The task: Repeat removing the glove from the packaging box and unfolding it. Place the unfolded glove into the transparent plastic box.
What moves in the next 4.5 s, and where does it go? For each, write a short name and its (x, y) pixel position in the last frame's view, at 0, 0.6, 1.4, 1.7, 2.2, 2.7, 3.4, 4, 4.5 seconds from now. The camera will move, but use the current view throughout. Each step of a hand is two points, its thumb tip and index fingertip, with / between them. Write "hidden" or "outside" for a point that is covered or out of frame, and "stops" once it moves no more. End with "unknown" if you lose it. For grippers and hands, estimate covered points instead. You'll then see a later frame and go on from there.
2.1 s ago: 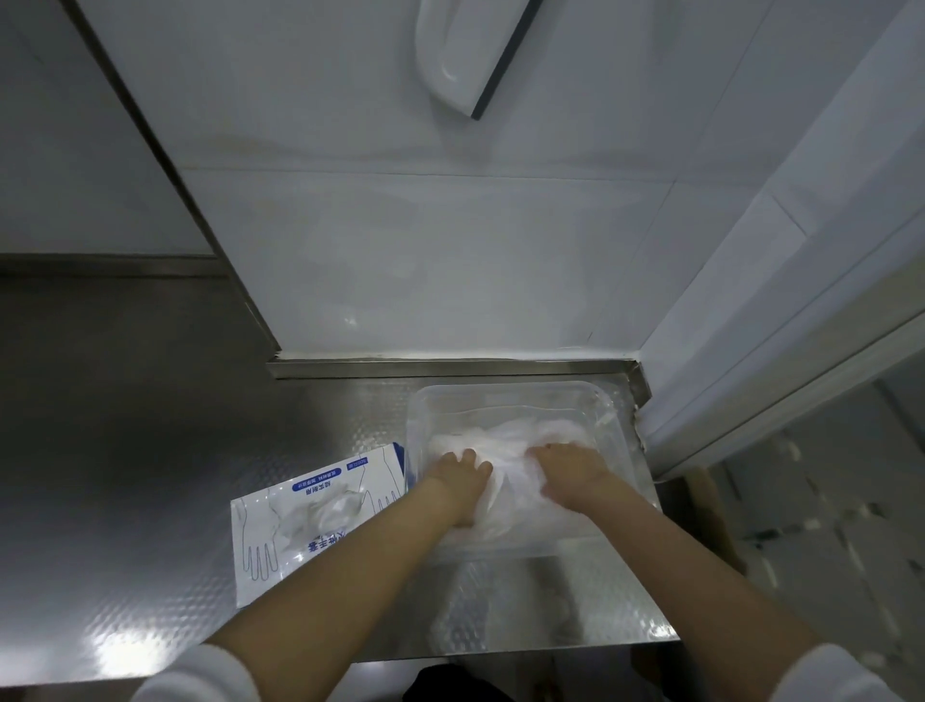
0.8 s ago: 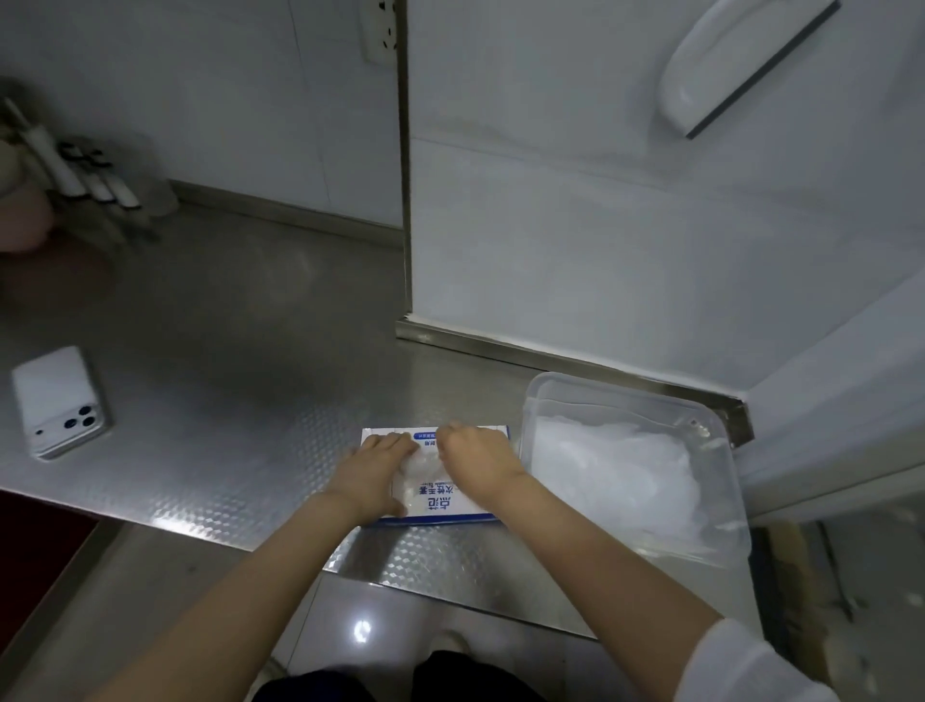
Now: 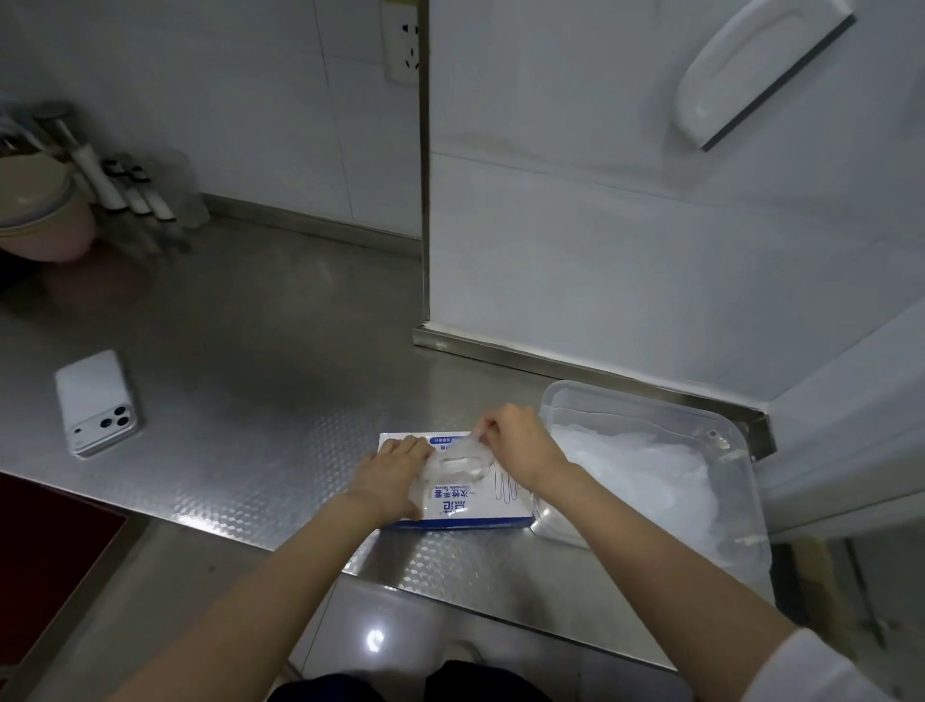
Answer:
clear plastic glove: (460, 460) (497, 394) (580, 462) (628, 460) (622, 399) (611, 426) (619, 457) (603, 485) (604, 490)
left hand: (423, 506)/(432, 443) (429, 507)/(437, 444) (568, 416)/(564, 420) (649, 403)/(653, 365) (626, 381)/(657, 387) (627, 357)/(639, 361) (583, 465)/(583, 473) (577, 481)/(589, 455) (578, 488)/(583, 457)
right hand: (495, 426)/(476, 437) (557, 325)/(547, 339) (624, 405)/(632, 415) (677, 383)/(684, 384) (703, 363)/(735, 324) (666, 411)/(670, 409) (690, 493)/(639, 474) (630, 476)/(624, 456) (648, 486)/(644, 456)

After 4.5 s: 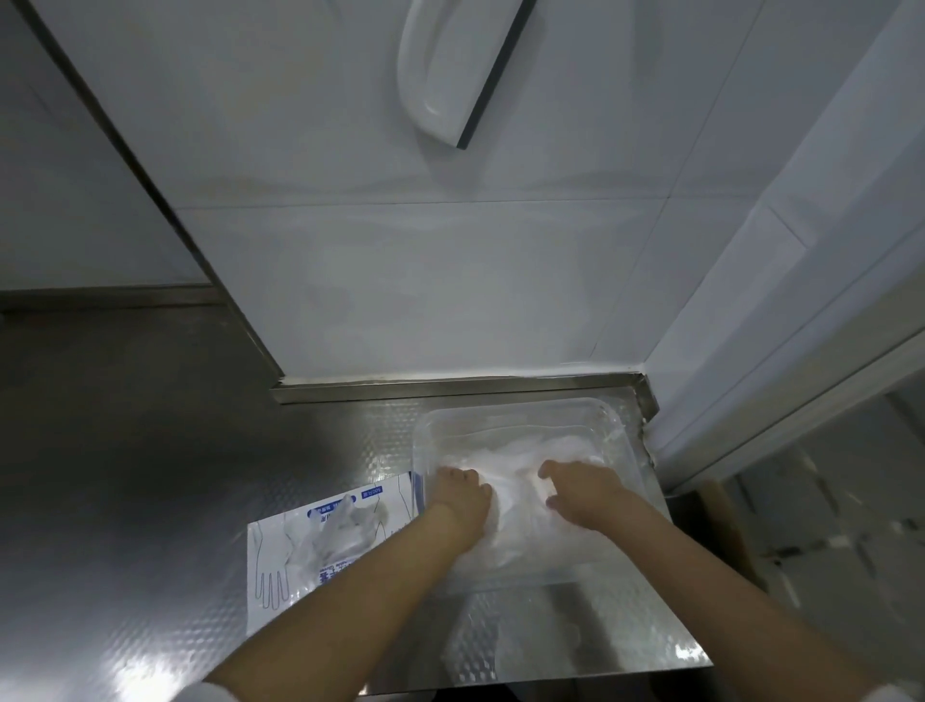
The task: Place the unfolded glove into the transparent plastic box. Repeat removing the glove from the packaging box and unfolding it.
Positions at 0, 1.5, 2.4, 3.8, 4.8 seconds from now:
clear plastic glove: (344, 530) (305, 553) (324, 543) (390, 498) (415, 531)
left hand: (478, 513)/(480, 474) (320, 591)/(310, 517) (323, 591)/(313, 525) (394, 525)/(380, 473) (355, 523)/(361, 510)
right hand: (543, 489)/(536, 456) (311, 561)/(310, 522) (329, 520)/(323, 480) (422, 425)/(414, 446) (487, 455)/(487, 473)

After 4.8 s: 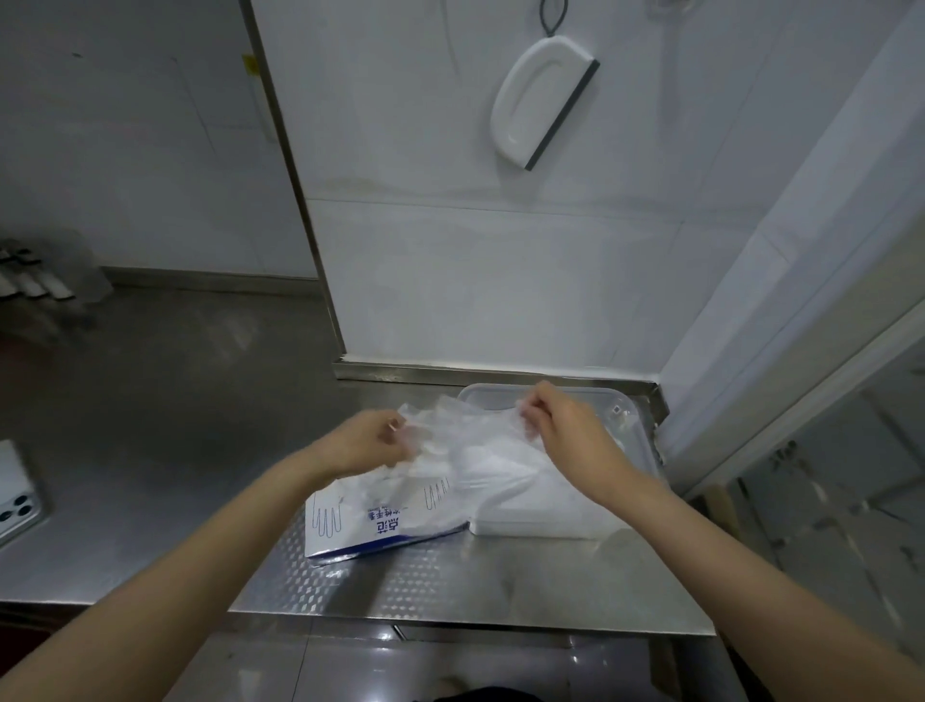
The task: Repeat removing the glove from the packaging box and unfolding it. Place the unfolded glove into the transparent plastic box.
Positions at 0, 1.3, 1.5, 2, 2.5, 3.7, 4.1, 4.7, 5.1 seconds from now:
clear plastic glove: (465, 456) (541, 422) (558, 412) (594, 358) (556, 444) (541, 471) hidden hidden hidden
clear plastic glove: hidden (424, 451) (424, 451) (424, 451) (424, 451) (424, 451) (424, 451) (383, 454) (407, 415)
left hand: (413, 452)/(418, 444) (492, 375)/(489, 376) (517, 378)/(511, 370) (504, 352)/(505, 357) (484, 436)/(494, 441) (505, 428)/(528, 403) (372, 461)/(380, 425) (384, 515)/(378, 459) (386, 516)/(380, 461)
right hand: (527, 404)/(526, 418) (560, 390)/(560, 403) (569, 380)/(575, 396) (623, 388)/(603, 382) (586, 488)/(571, 500) (550, 442)/(541, 431) (426, 459)/(418, 412) (417, 433)/(416, 442) (475, 350)/(481, 366)

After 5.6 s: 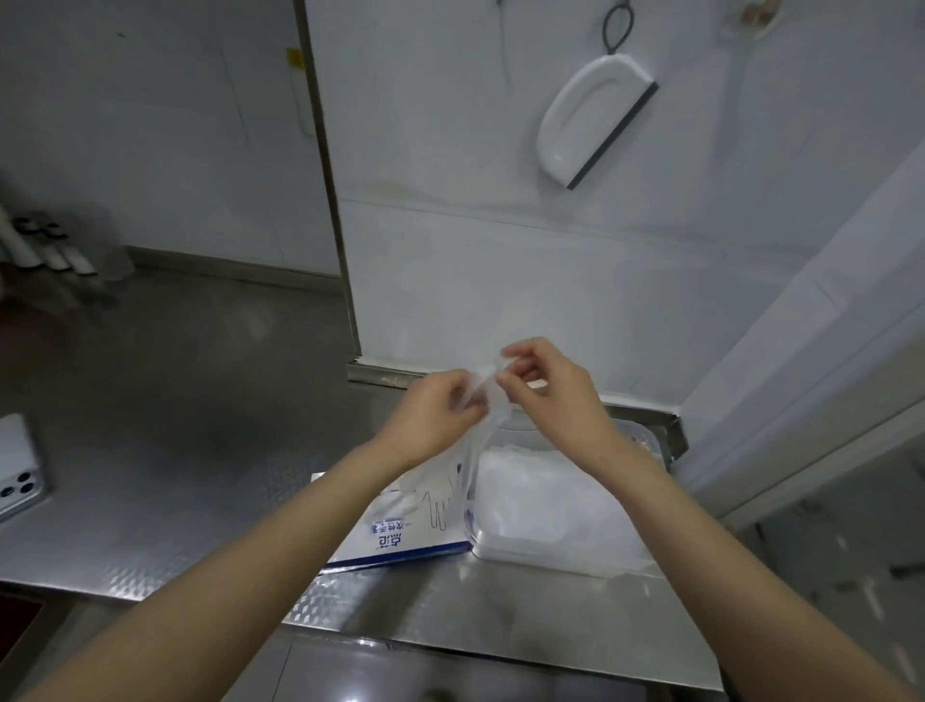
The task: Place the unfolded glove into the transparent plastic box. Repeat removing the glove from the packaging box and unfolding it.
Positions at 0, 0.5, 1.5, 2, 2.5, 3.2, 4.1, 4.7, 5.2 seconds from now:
clear plastic glove: (474, 427) (491, 470) (551, 453) (555, 463) (552, 499) (546, 500) hidden hidden hidden
clear plastic glove: hidden (424, 468) (424, 468) (424, 468) (424, 468) (424, 468) (424, 468) (414, 471) (459, 428)
left hand: (485, 401)/(477, 404) (477, 405)/(471, 418) (511, 367)/(501, 376) (512, 473)/(512, 474) (502, 482)/(515, 483) (499, 535)/(533, 474) (406, 462)/(409, 431) (407, 503)/(391, 465) (402, 454)/(389, 399)
right hand: (496, 375)/(502, 357) (532, 410)/(533, 420) (610, 407)/(604, 411) (625, 479)/(588, 476) (614, 485)/(571, 462) (568, 538)/(569, 469) (457, 453)/(452, 406) (459, 436)/(444, 442) (512, 382)/(510, 390)

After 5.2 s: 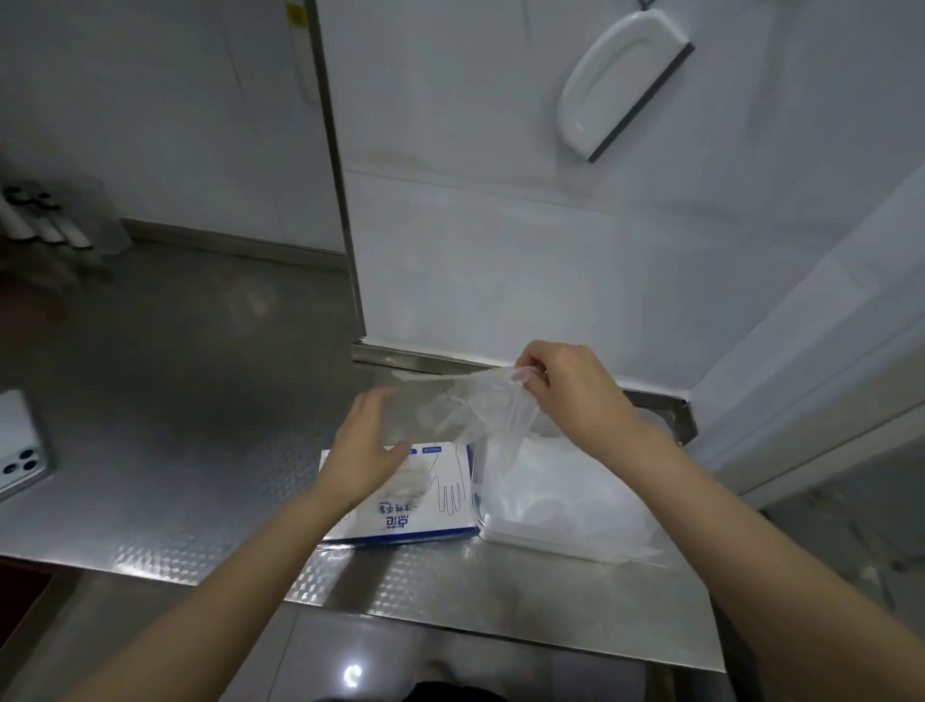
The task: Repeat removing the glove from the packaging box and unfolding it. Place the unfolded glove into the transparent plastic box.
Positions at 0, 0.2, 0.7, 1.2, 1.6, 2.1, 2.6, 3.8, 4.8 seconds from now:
clear plastic glove: (470, 412) (499, 446) (503, 421) (557, 480) (541, 454) (629, 357) (562, 455) (562, 488) hidden
clear plastic glove: hidden hidden hidden (405, 483) (405, 483) (405, 483) (405, 483) (405, 483) (375, 487)
left hand: (409, 437)/(395, 381) (490, 460)/(487, 373) (498, 392)/(504, 386) (532, 408)/(521, 337) (529, 381)/(529, 394) (567, 345)/(582, 346) (511, 459)/(518, 460) (511, 511)/(539, 462) (373, 509)/(372, 456)
right hand: (524, 365)/(521, 374) (504, 401)/(501, 403) (509, 439)/(500, 408) (561, 409)/(565, 417) (563, 455)/(566, 443) (689, 375)/(677, 363) (613, 498)/(570, 476) (588, 525)/(575, 463) (397, 499)/(388, 461)

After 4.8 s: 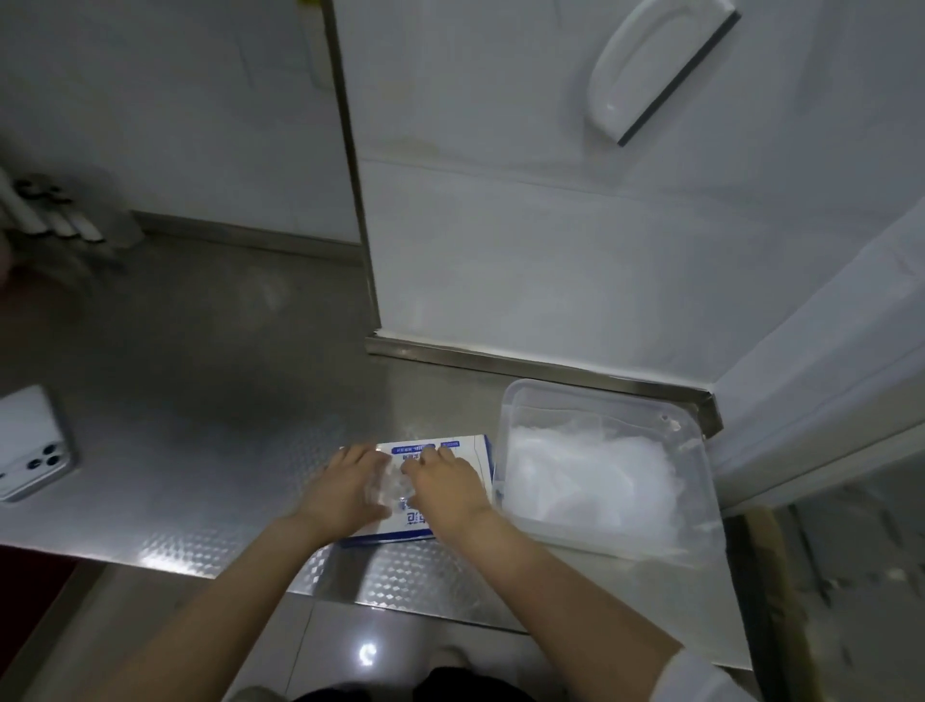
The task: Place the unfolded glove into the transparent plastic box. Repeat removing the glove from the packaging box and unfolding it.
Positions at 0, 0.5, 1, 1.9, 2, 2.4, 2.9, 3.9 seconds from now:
clear plastic glove: (393, 483) (414, 468) (408, 473) (428, 452) (424, 451) (406, 446) (426, 455) (438, 446)
left hand: (392, 506)/(390, 451) (391, 505)/(390, 448) (393, 505)/(391, 445) (431, 440)/(412, 456) (424, 435)/(406, 451) (393, 438)/(377, 454) (416, 439)/(420, 446) (416, 471)/(436, 444)
right hand: (415, 496)/(405, 457) (440, 421)/(440, 428) (424, 444)/(426, 459) (433, 464)/(440, 432) (431, 454)/(440, 450) (432, 432)/(433, 435) (452, 422)/(445, 430) (462, 424)/(463, 437)

